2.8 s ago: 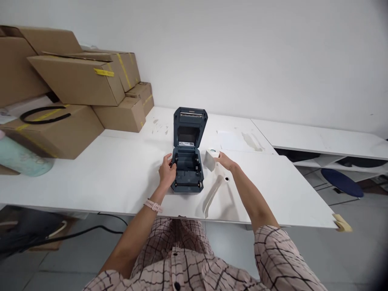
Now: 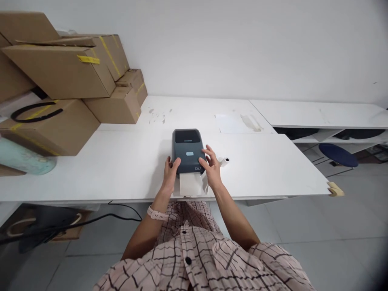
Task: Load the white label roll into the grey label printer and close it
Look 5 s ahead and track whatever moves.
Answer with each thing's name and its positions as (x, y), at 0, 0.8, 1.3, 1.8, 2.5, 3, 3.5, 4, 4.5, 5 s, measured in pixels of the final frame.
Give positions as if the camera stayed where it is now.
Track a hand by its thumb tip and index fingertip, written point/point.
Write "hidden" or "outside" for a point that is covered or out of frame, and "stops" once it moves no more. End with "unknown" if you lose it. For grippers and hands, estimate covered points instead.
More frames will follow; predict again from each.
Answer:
grey label printer: (188, 151) (188, 151) (188, 151) (188, 152) (189, 150) (187, 138) stops
large white label roll: hidden hidden hidden hidden hidden (187, 147) (185, 147) (212, 133) (211, 143) (211, 143)
small white paper roll: (225, 162) (225, 162) (225, 162) (225, 162) (225, 162) (225, 162) (225, 162) (225, 162) (225, 162) (223, 152)
right hand: (201, 159)/(202, 150) (200, 159)/(203, 148) (192, 165)/(195, 147) (201, 165)/(209, 150) (207, 150)/(211, 139) (193, 101)/(205, 84) (186, 153)/(175, 135) (212, 141)/(206, 115) (221, 147)/(220, 130) (218, 158)/(207, 148)

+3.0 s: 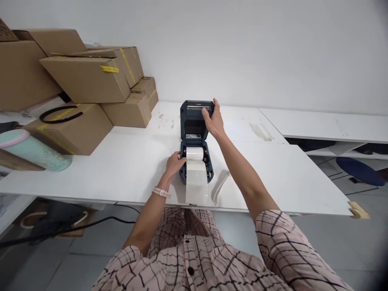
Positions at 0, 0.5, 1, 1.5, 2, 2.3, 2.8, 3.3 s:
large white label roll: (195, 154) (193, 154) (222, 142) (220, 151) stops
small white paper roll: (235, 171) (235, 171) (235, 171) (235, 171) (233, 162) (194, 156) (193, 160) (195, 160)
right hand: (204, 110)/(216, 94) (193, 160)/(183, 141) (221, 150)/(216, 124) (229, 156)/(229, 139) (227, 168)/(217, 156) (193, 159)/(186, 148) (198, 178)/(192, 171) (189, 184)/(187, 173)

